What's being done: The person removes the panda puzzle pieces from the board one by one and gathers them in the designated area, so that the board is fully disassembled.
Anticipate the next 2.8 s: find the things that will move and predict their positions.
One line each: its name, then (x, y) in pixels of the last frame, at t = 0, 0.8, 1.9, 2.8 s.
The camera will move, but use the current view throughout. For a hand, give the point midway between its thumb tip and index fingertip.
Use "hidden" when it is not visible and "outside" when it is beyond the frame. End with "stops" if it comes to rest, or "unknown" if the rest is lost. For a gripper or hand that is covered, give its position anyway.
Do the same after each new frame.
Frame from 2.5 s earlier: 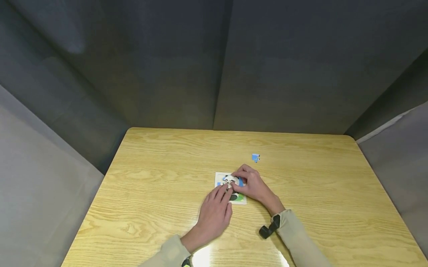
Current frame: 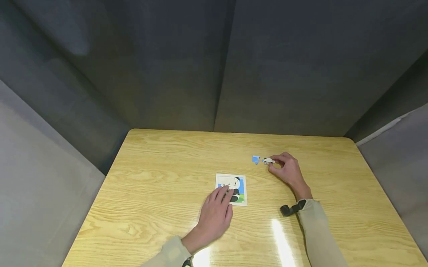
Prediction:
right hand: (275, 161) (275, 159) (247, 180) (245, 181)

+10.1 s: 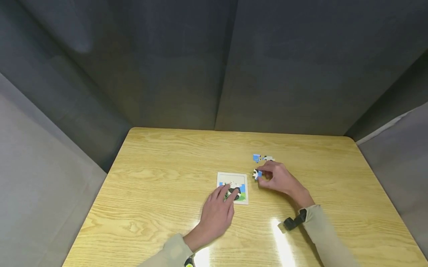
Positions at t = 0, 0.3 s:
panda ear and sky puzzle piece: (257, 174) (274, 166)
right hand: (263, 173) (278, 165)

